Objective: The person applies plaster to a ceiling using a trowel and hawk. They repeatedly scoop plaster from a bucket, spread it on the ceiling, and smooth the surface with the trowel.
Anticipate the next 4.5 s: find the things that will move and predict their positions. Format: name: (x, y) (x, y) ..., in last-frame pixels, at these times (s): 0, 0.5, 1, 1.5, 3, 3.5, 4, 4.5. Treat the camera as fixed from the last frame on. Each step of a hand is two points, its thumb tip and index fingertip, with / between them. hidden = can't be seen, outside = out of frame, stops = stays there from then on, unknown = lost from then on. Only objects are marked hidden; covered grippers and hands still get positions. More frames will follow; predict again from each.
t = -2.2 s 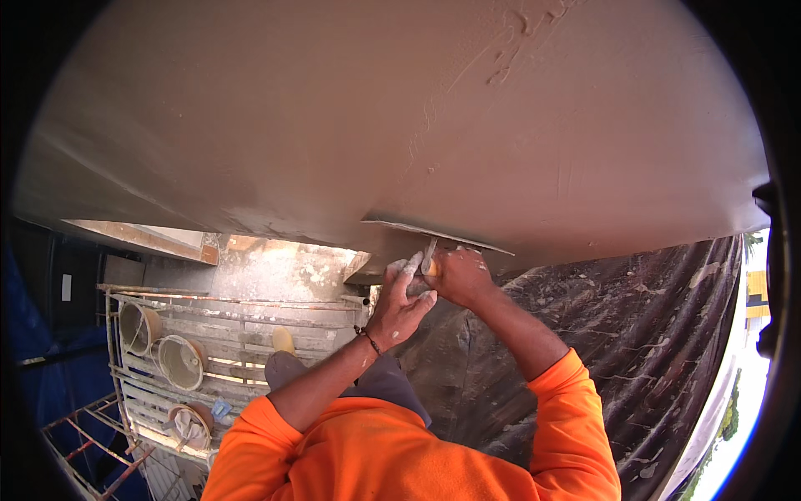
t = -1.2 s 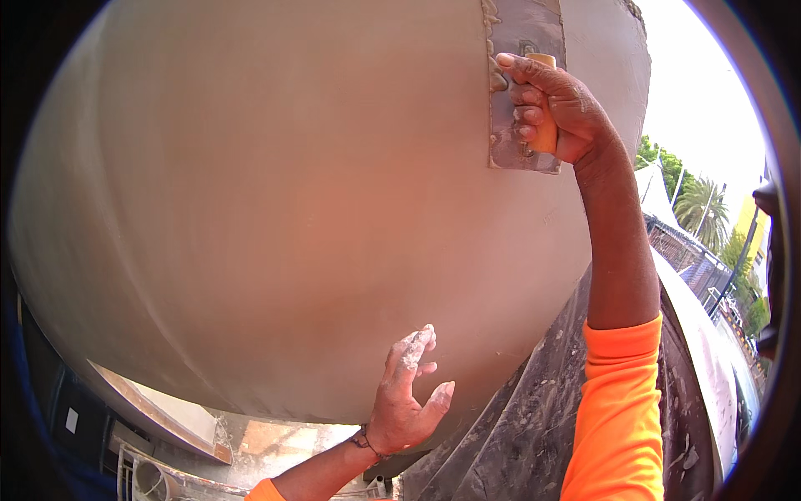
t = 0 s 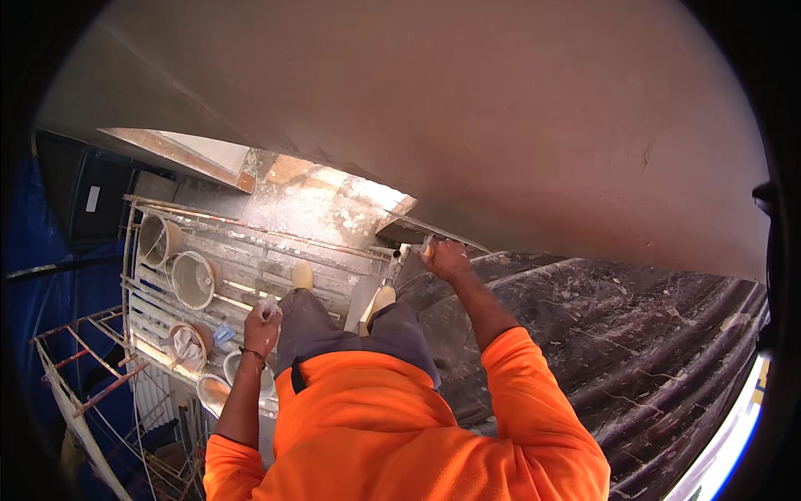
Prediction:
steel plastering trowel with wooden handle: (438, 235) (466, 200) (411, 211) (444, 205) (466, 168) hidden hidden hidden
left hand: (277, 310)/(273, 305) (268, 361)/(264, 358) (398, 256)/(389, 241) (355, 284)/(346, 274) (467, 241)/(440, 189) unknown
right hand: (416, 252)/(434, 252) (439, 222)/(457, 220) (391, 227)/(411, 229) (421, 223)/(438, 226) (444, 215)/(461, 204) (700, 104)/(686, 103) unknown

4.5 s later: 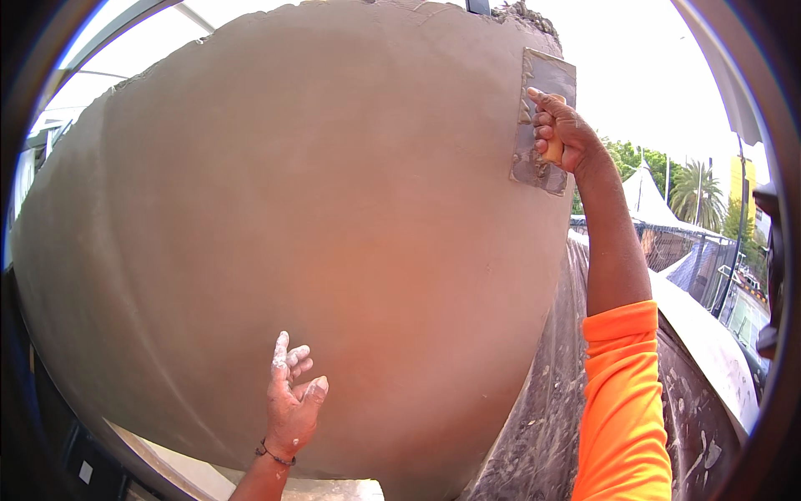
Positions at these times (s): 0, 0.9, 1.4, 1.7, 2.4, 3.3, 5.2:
steel plastering trowel with wooden handle: (543, 121) (577, 99) (546, 111) (479, 85) (366, 90) (382, 57) (421, 418)
left hand: (320, 383)/(283, 339) (278, 422)/(258, 389) (275, 428)/(257, 396) (258, 439)/(239, 412) (258, 446)/(242, 420) (262, 460)/(243, 437) (300, 479)/(283, 455)
right hand: (531, 88)/(538, 105) (568, 79)/(577, 101) (548, 95)/(550, 106) (480, 68)/(486, 77) (376, 89)/(398, 85) (372, 54)/(399, 50) (427, 427)/(430, 426)

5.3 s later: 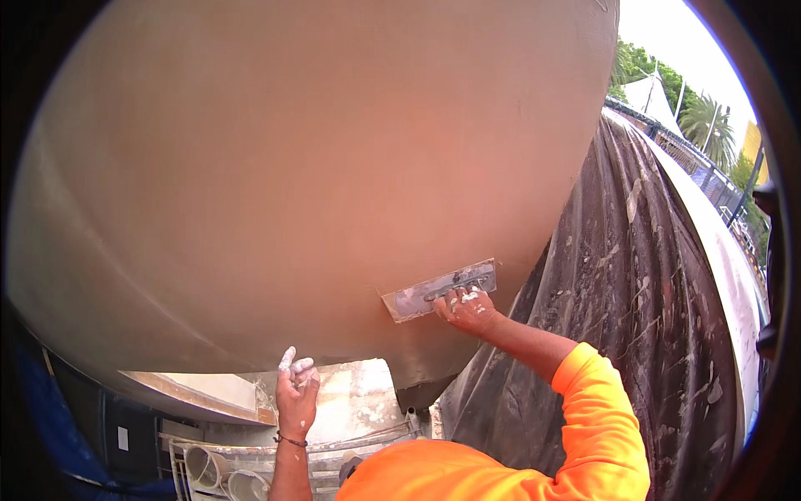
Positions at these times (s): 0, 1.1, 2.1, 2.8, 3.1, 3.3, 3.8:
steel plastering trowel with wooden handle: (441, 291) (379, 387) (417, 373) (440, 280) (431, 343) (424, 334) (421, 295)
left hand: (315, 375)/(293, 350) (393, 414)/(390, 409) (415, 388)/(412, 378) (445, 318)/(435, 300) (429, 353)/(426, 348) (424, 349)/(424, 344) (428, 318)/(427, 311)
right hand: (447, 304)/(449, 302) (396, 416)/(396, 399) (422, 393)/(424, 383) (443, 324)/(446, 310) (435, 363)/(439, 351) (429, 357)/(431, 345) (431, 328)/(430, 309)

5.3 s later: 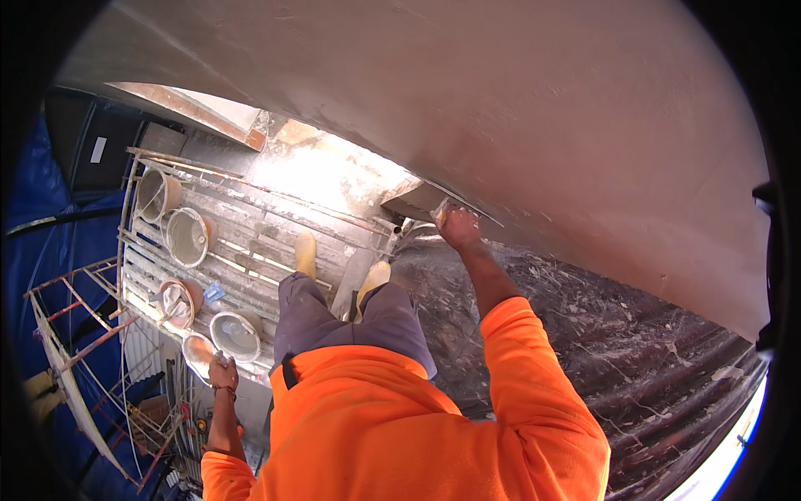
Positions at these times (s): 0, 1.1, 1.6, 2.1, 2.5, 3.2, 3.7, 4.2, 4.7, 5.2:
steel plastering trowel with wooden handle: (453, 202) (757, 248) (510, 263) (485, 223) (534, 226) (721, 278) hidden (566, 294) (589, 263) (433, 213)
left hand: (233, 357)/(222, 349) (251, 276)/(241, 267) (242, 301)/(229, 290) (241, 336)/(234, 331) (250, 310)/(238, 302) (268, 264)/(256, 247) (279, 232)/(266, 217) (364, 249)/(363, 242) (278, 250)/(273, 244) (264, 257)/(258, 257)
right hand: (439, 218)/(448, 211) (703, 248)/(689, 262) (488, 278)/(503, 275) (474, 238)/(476, 234) (517, 248)/(525, 243) (684, 305)/(680, 307) unknown

